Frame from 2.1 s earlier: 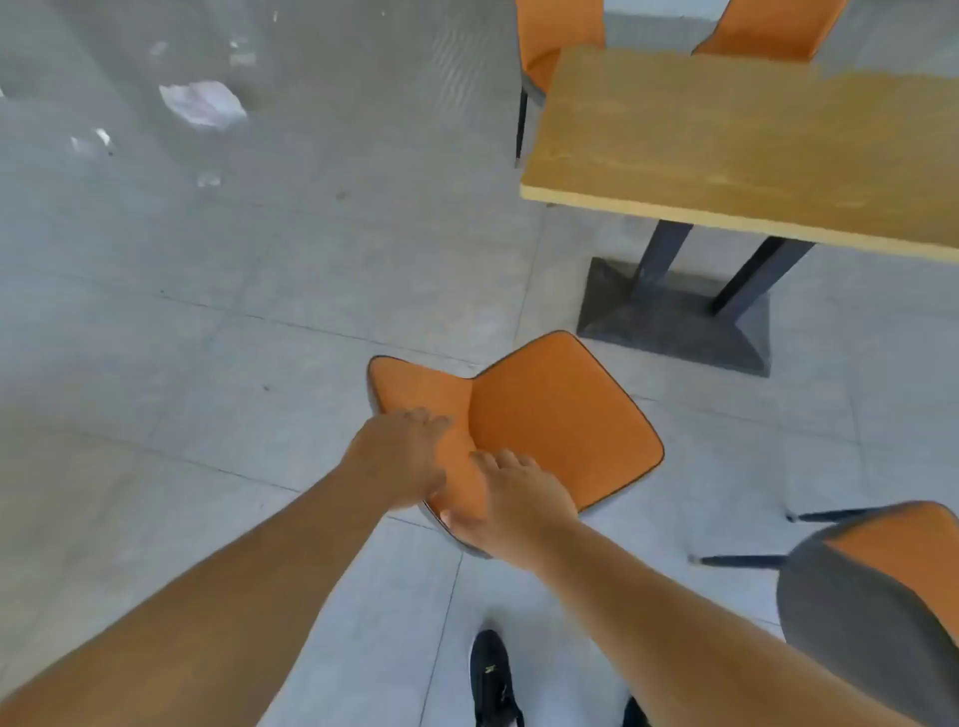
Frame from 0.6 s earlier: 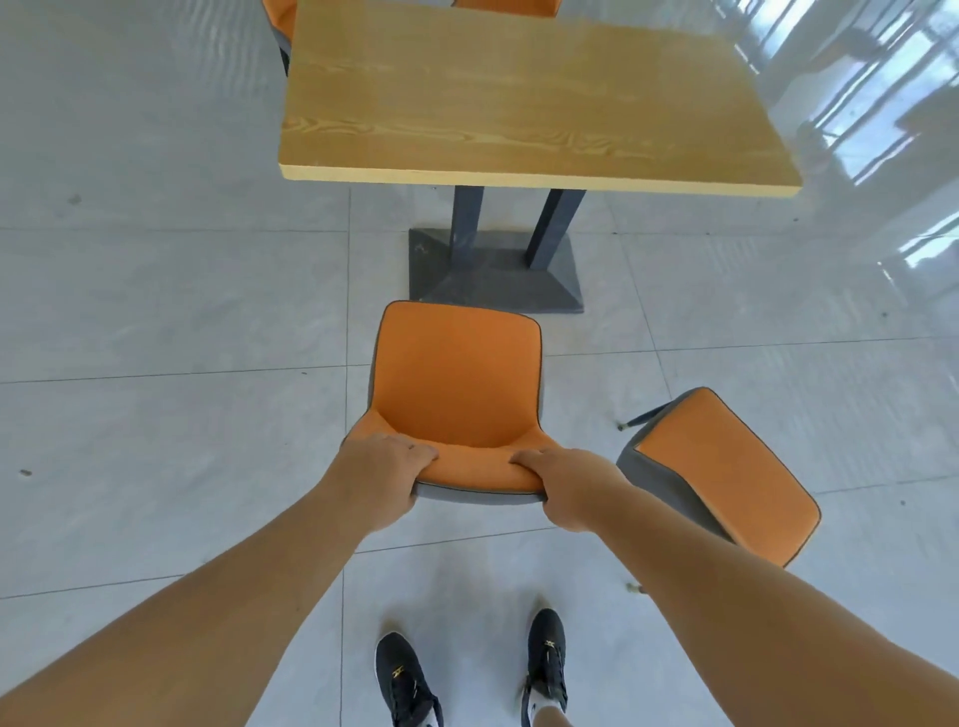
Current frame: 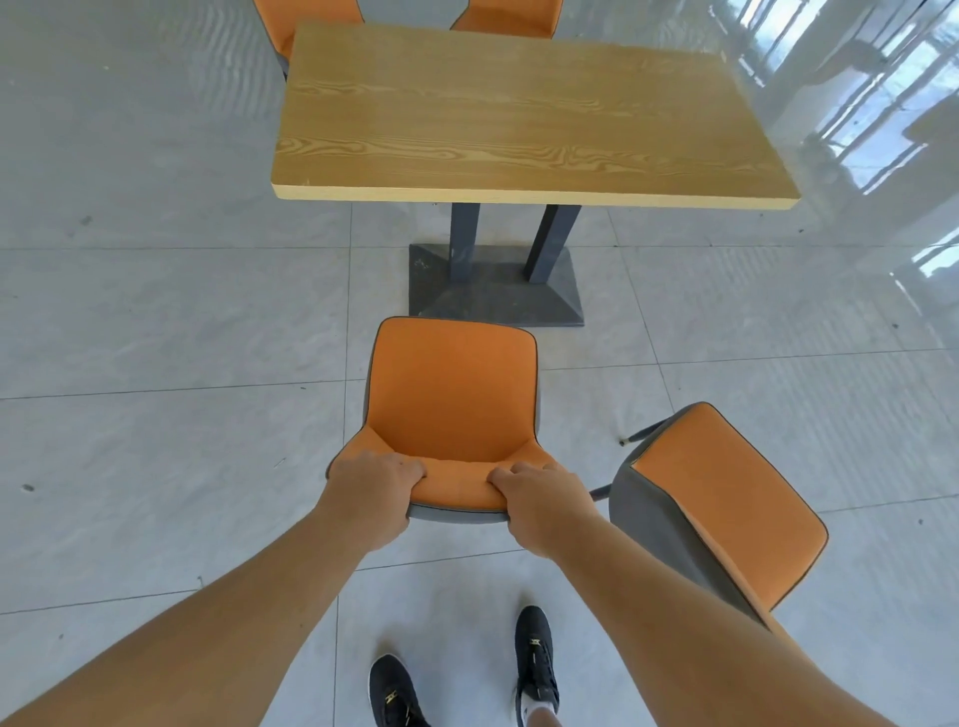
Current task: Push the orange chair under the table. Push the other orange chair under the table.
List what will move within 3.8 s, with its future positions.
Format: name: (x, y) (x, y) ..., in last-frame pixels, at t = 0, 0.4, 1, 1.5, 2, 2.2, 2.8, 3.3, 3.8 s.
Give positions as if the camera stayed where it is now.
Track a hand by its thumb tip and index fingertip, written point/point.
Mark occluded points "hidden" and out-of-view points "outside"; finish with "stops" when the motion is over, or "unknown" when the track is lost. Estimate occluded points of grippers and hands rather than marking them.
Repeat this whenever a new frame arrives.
orange chair with grey back: (451, 423) (457, 400) (461, 350) (459, 334) (458, 319) (455, 317) (457, 318) (447, 315) (447, 315)
left hand: (412, 499)/(425, 466) (435, 452)/(445, 428) (455, 377)/(457, 357) (452, 354)/(456, 335) (451, 330)/(454, 311) (438, 329)/(442, 307) (433, 332)/(434, 303) (636, 474)/(660, 406) (756, 640)/(765, 593)
right hand: (518, 509)/(501, 486) (533, 459)/(517, 446) (544, 377)/(530, 369) (541, 353)/(532, 345) (533, 330)/(525, 321) (521, 329)/(513, 322) (525, 338)/(517, 320) (672, 485)/(706, 421) outside/(832, 671)

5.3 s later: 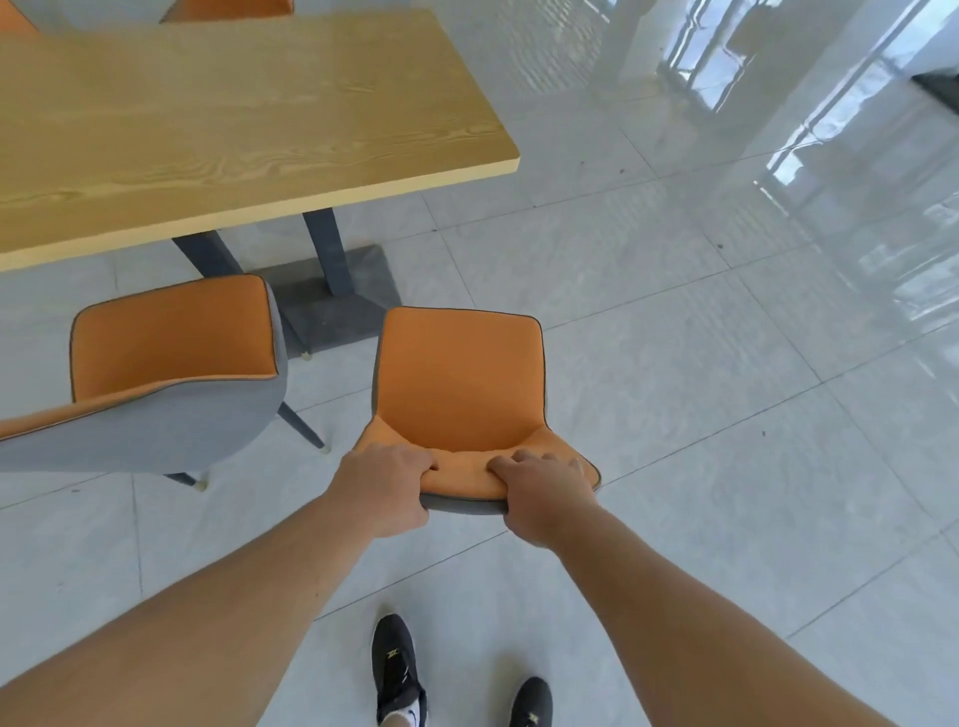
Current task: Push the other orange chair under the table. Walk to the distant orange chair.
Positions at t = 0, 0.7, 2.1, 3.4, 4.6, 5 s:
orange chair with grey back: (462, 417) (449, 371) outside stops
left hand: (424, 500)/(435, 467) (421, 439)/(425, 412) (602, 172)/(583, 176) outside outside outside
right hand: (519, 503)/(496, 479) (510, 420)/(488, 412) (648, 162)/(660, 163) outside outside outside

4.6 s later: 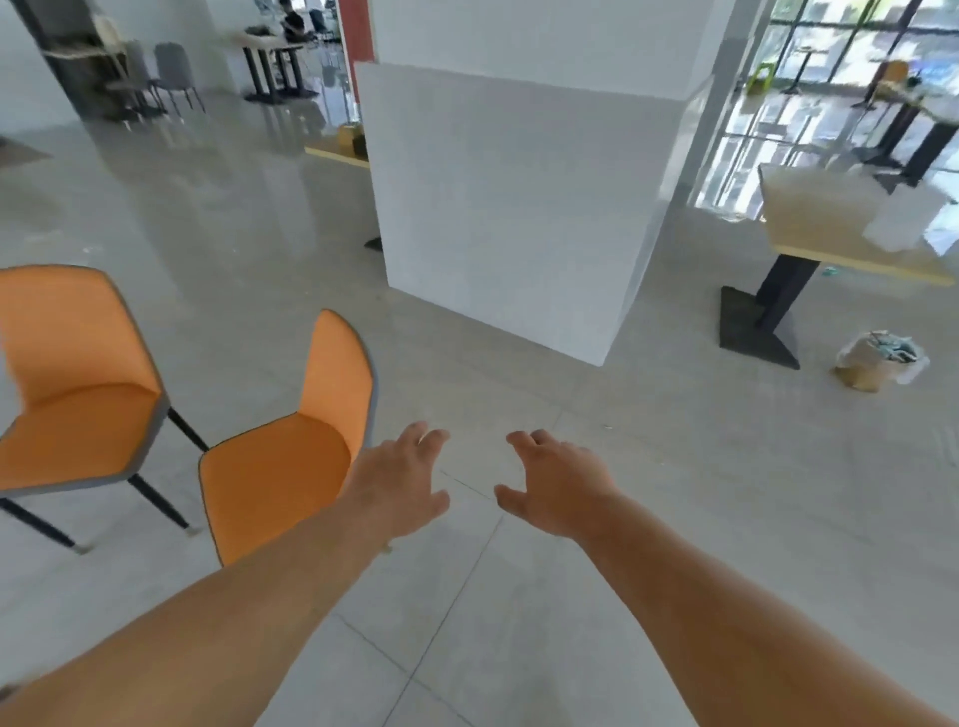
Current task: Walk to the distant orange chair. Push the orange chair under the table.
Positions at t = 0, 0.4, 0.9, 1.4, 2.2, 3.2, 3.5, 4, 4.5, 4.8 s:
orange chair with grey back: (297, 453) (297, 453) (297, 453) (297, 453) (306, 445) (245, 531) (221, 555) (164, 605) (108, 669) (94, 689)
left hand: (448, 486)/(442, 424) (379, 340)/(354, 309) (337, 300)/(310, 287) (338, 319)/(296, 326) (346, 331)/(350, 357) (295, 415)/(286, 424) (273, 445)/(259, 454) (216, 485)/(205, 492) (158, 539)/(153, 543) (142, 567)/(141, 568)
right hand: (492, 485)/(511, 436) (411, 325)/(410, 297) (352, 257)/(337, 241) (331, 295)/(294, 297) (344, 330)/(331, 341) (257, 384)/(246, 394) (236, 406)/(227, 414) (176, 443)/(166, 452) (110, 491)/(106, 503) (97, 511)/(95, 522)

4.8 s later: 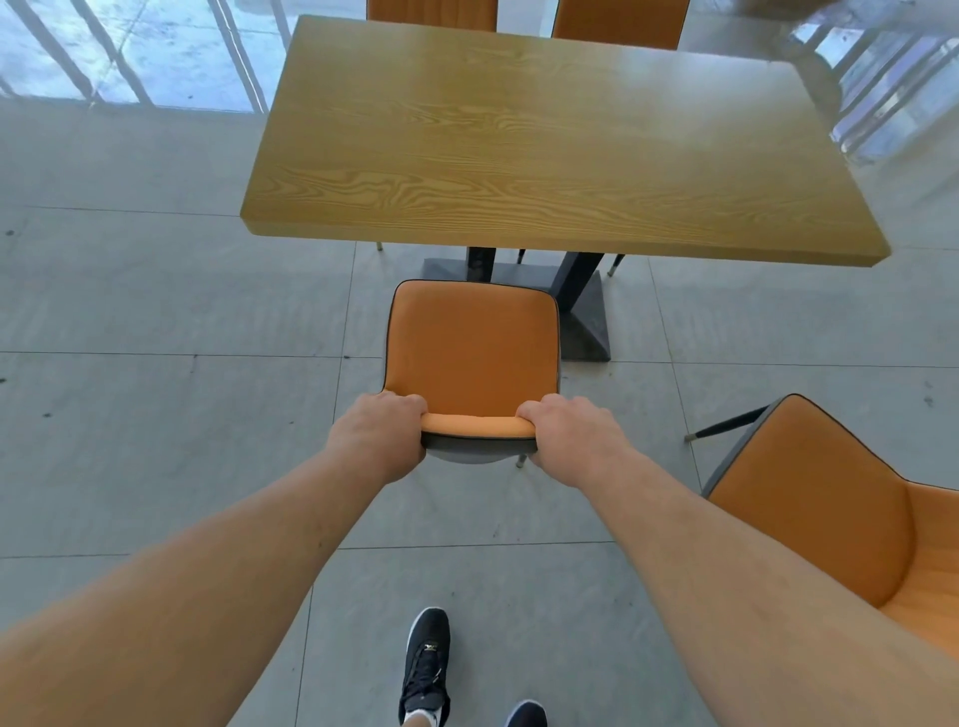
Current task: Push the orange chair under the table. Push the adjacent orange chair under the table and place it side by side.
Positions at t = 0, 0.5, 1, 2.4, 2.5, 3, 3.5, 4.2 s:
orange chair with grey back: (472, 375) (471, 373) (437, 364) stops
orange chair with grey back: (847, 517) (847, 517) (847, 517) (892, 523) (884, 509) (862, 534) (761, 438) (685, 365)
left hand: (417, 432)/(419, 430) (481, 467)/(459, 408) (801, 535)/(770, 440) outside outside outside (903, 555)/(907, 520) (725, 415)/(754, 404)
right hand: (534, 439)/(524, 430) (523, 461)/(535, 400) (806, 524)/(826, 442) outside outside outside outside/(943, 524) (807, 424)/(788, 418)

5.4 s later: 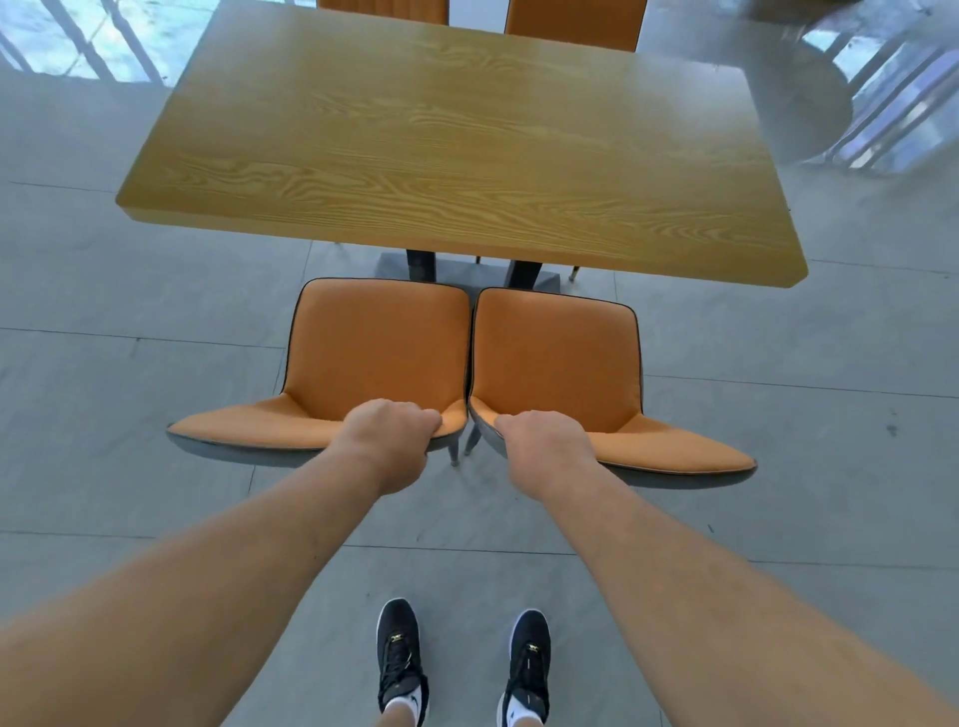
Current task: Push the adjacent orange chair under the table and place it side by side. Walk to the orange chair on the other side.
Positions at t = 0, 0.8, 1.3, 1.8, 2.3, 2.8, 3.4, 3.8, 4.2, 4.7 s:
orange chair with grey back: (357, 381) (360, 389) (357, 381) (360, 384) outside stops
orange chair with grey back: (572, 393) (574, 394) (571, 397) (570, 400) (591, 354) stops
left hand: (421, 437)/(428, 436) (429, 440)/(429, 442) (415, 428)/(413, 427) (421, 437)/(416, 437) (364, 412)/(324, 366) outside outside outside outside outside
right hand: (528, 444)/(511, 439) (522, 443)/(499, 438) (521, 452)/(504, 451) (519, 454)/(504, 454) (384, 400)/(412, 360) outside outside outside outside outside

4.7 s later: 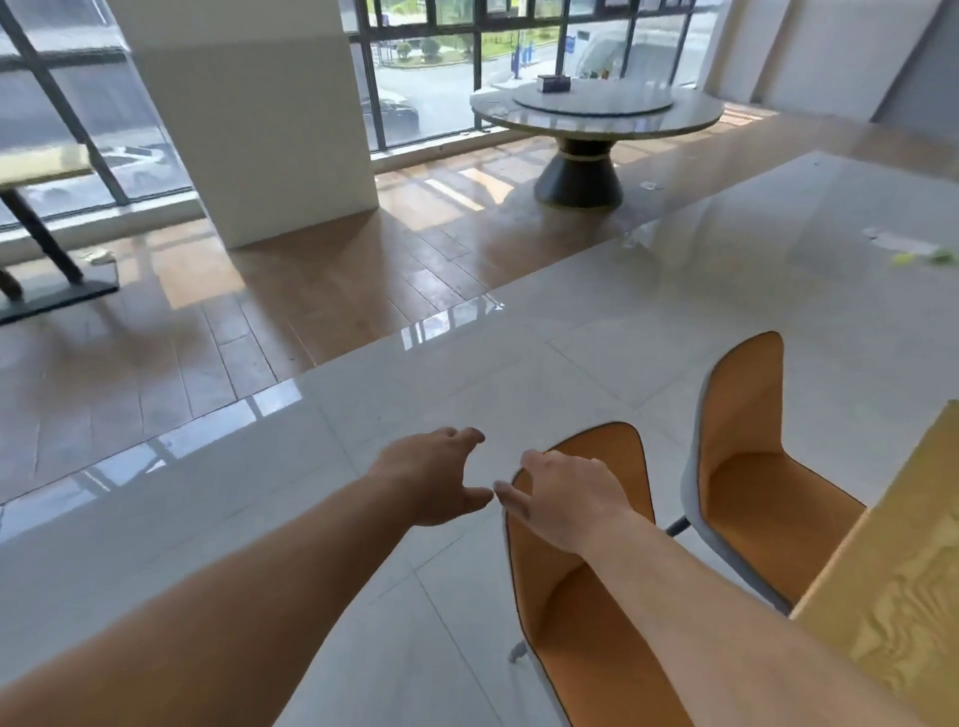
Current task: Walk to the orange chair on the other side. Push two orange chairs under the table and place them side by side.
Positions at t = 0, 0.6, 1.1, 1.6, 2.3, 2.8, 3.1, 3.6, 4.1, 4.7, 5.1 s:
orange chair with grey back: (764, 487) (764, 487) (764, 487) (764, 487) (764, 447) (755, 448) stops
orange chair with grey back: (584, 600) (584, 600) (584, 600) (584, 600) (614, 563) (624, 537) (650, 533) (645, 551) stops
left hand: (495, 490)/(483, 424) (527, 330)/(547, 302) (624, 309)/(653, 301) (712, 328)/(753, 333) (694, 385)/(717, 404) (707, 391)/(705, 405) (708, 393)/(705, 405) (699, 389)/(717, 404) (694, 389)/(700, 400) stops
right hand: (494, 479)/(525, 460) (539, 322)/(572, 340) (643, 342)/(661, 354) (709, 335)/(735, 360) (607, 431)/(616, 446) (631, 419)/(633, 422) (645, 416)/(647, 418) (635, 428)/(643, 437) (639, 419)/(641, 424) (639, 424)/(643, 429) (639, 425)/(646, 433)

